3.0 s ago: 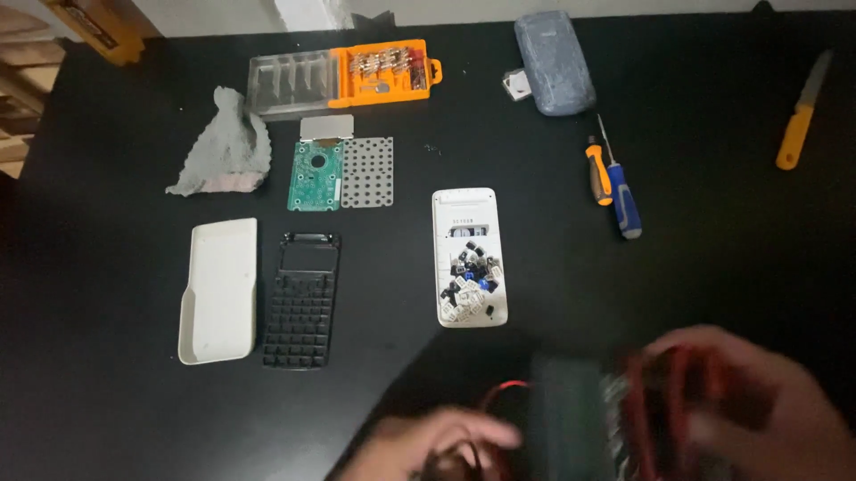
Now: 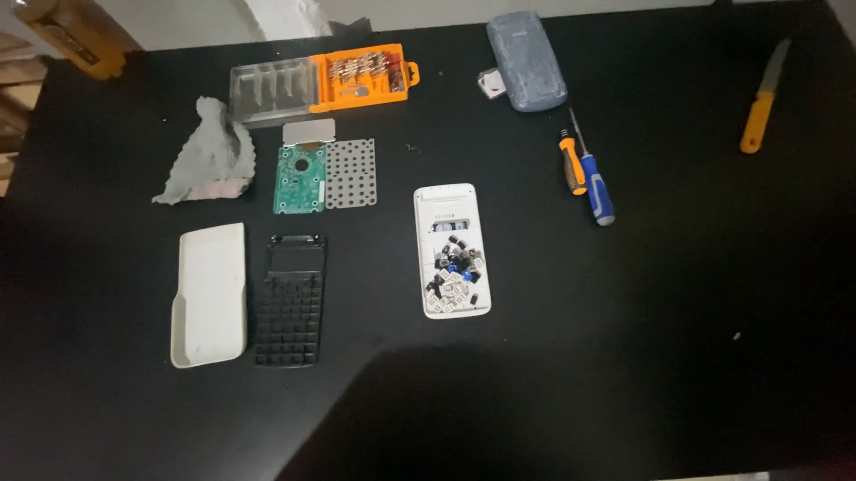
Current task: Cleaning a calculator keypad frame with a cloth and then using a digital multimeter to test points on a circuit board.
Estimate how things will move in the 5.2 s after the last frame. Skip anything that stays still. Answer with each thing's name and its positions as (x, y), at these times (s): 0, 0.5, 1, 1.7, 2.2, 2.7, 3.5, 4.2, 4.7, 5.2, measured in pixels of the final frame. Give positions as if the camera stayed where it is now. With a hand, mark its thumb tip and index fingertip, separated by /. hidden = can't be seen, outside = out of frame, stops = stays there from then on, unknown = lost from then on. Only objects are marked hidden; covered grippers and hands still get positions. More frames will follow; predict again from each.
black digital multimeter: hidden hidden (571, 457) (487, 416) (483, 424) (466, 434) (463, 431) stops
red test probe with lead: hidden hidden (10, 240) (116, 141) (54, 88) (117, 65) (482, 266) (343, 256) (383, 209) (389, 200)
black test probe with lead: hidden hidden hidden (191, 135) hidden hidden (465, 276) (579, 218) (533, 200) (531, 199)

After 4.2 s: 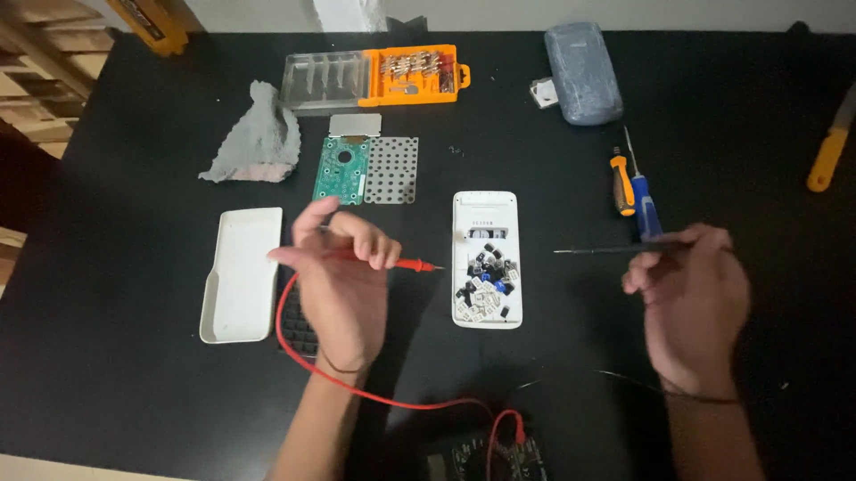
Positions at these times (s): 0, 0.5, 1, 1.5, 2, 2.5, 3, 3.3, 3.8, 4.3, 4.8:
black digital multimeter: (484, 460) (484, 460) (484, 460) (484, 460) (484, 460) (484, 460) (484, 460) (484, 460) (484, 460) (489, 465) (537, 417)
red test probe with lead: (391, 262) (426, 215) (432, 207) (423, 222) (429, 215) (428, 215) (428, 217) (428, 218) (402, 208) (322, 325) (386, 380)
black test probe with lead: (635, 247) (585, 223) (583, 221) (580, 222) (575, 223) (572, 225) (572, 223) (572, 223) (580, 214) (515, 420) (609, 417)
left hand: (278, 251)/(339, 200) (414, 206)/(379, 156) (404, 195)/(414, 174) (383, 205)/(412, 201) (405, 196)/(426, 191) (408, 200)/(423, 189) (409, 201)/(420, 188) (410, 201)/(422, 189) (392, 198)/(423, 192) (329, 317)/(365, 330) (319, 435)/(319, 448)
right hand: (708, 228)/(673, 234) (607, 188)/(565, 194) (557, 215)/(547, 207) (580, 208)/(543, 224) (566, 212)/(536, 228) (560, 214)/(535, 231) (555, 214)/(535, 231) (557, 214)/(537, 230) (572, 201)/(543, 213) outside/(509, 467) (508, 452)/(566, 426)

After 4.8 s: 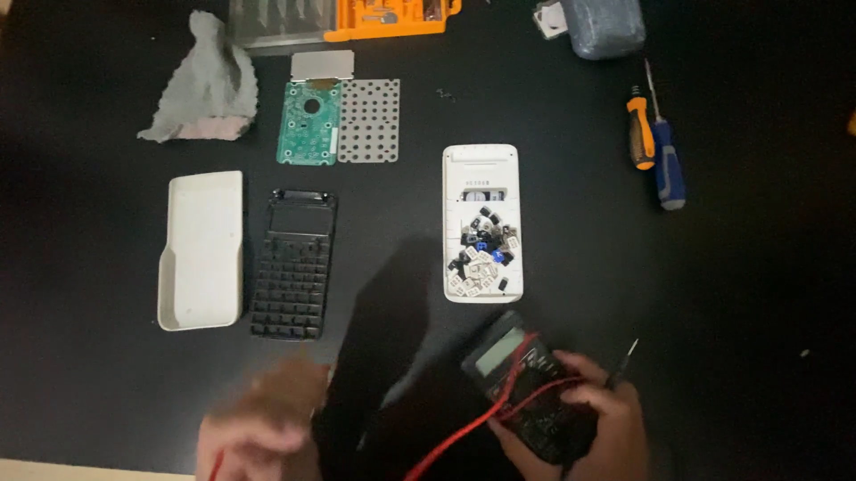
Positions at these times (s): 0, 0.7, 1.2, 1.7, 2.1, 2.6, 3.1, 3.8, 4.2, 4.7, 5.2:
black digital multimeter: (531, 387) (524, 368) (528, 360) (525, 357) (512, 367) (503, 374) stops
red test probe with lead: (358, 375) (457, 439) (506, 406) (502, 406) (471, 420) (447, 411) (295, 280) (399, 192) stops
black test probe with lead: (609, 387) (626, 373) (623, 376) (611, 374) (606, 382) (613, 378) (705, 230) (599, 168) (604, 163) (587, 173) (576, 169)
left hand: (306, 402)/(307, 415) (475, 399)/(482, 385) (531, 370)/(522, 358) (517, 379)/(527, 359) (485, 393)/(502, 367) (486, 407)/(483, 348) (303, 242)/(345, 295) (333, 147)/(370, 197) (333, 147)/(369, 199) (333, 145)/(372, 195) (342, 144)/(377, 193)
right hand: (501, 423)/(563, 398) (524, 414)/(580, 379) (533, 404)/(573, 393) (545, 412)/(570, 395) (535, 442)/(550, 403) (606, 466)/(583, 423) (706, 225)/(671, 206) (596, 146)/(556, 166) (647, 133)/(613, 139) (646, 120)/(618, 179) (646, 121)/(615, 177)

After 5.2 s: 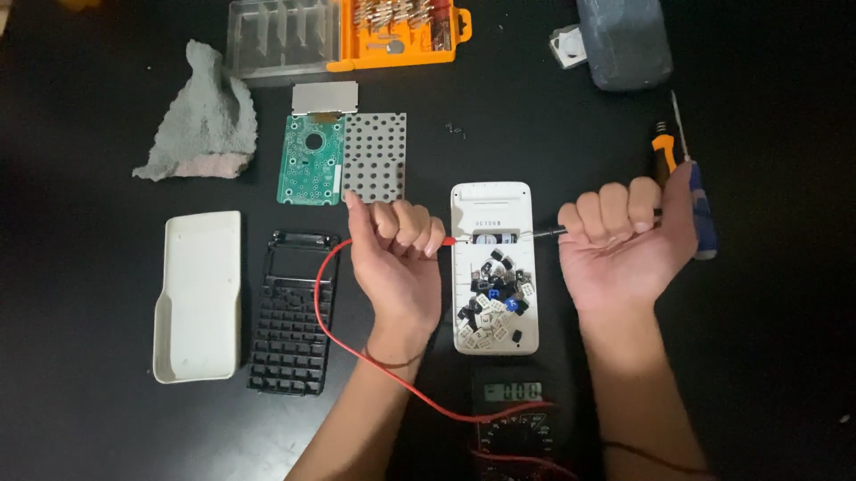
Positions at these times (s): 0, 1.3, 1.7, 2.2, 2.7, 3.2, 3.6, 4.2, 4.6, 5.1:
left hand: (347, 197)/(384, 249) (356, 196)/(388, 251) (359, 195)/(390, 249) (358, 193)/(391, 247) stops

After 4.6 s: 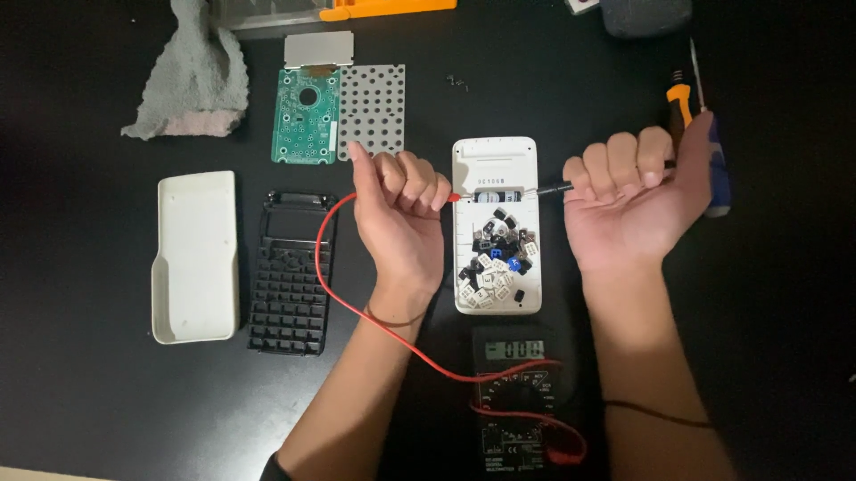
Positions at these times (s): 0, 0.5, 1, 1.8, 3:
right hand: (703, 120)/(647, 192) (700, 120)/(648, 191) (699, 120)/(647, 191) (694, 118)/(641, 185) (686, 110)/(640, 185)

